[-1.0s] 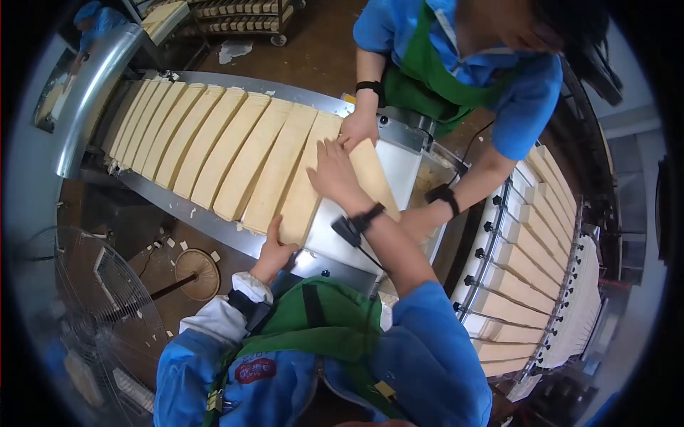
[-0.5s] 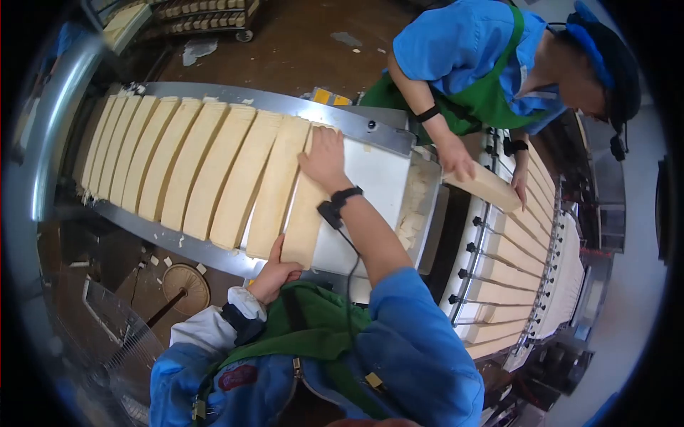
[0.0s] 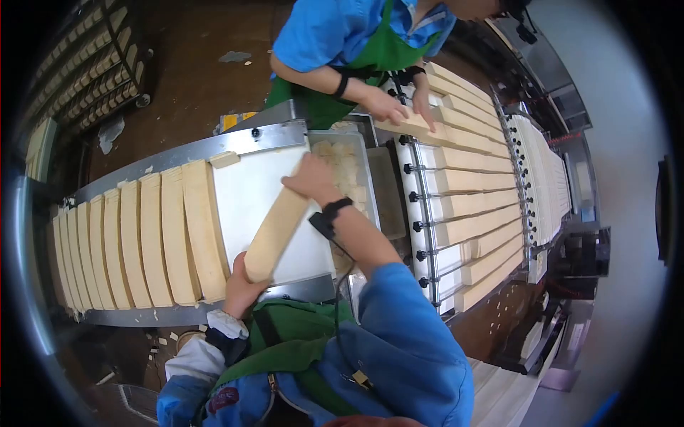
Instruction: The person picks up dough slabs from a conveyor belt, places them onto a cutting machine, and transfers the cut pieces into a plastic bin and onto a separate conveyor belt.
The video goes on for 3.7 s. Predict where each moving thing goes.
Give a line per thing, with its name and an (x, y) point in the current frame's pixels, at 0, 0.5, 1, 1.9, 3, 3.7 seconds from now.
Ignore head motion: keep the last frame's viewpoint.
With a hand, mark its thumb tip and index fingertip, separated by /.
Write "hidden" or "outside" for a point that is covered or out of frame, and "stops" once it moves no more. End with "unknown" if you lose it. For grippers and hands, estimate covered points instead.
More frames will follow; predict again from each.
long pale dough slab: (277, 224) (338, 250) (444, 274) (457, 267) (470, 262) (476, 258)
left hand: (266, 281)/(246, 252) (293, 277)/(284, 246) (430, 306)/(427, 275) (451, 291)/(447, 267) (430, 280)/(437, 255) (391, 283)/(387, 263)
right hand: (285, 183)/(305, 162) (373, 247)/(372, 228) (458, 271)/(460, 251) (472, 244)/(482, 252) (448, 279)/(467, 257) (459, 292)/(482, 272)

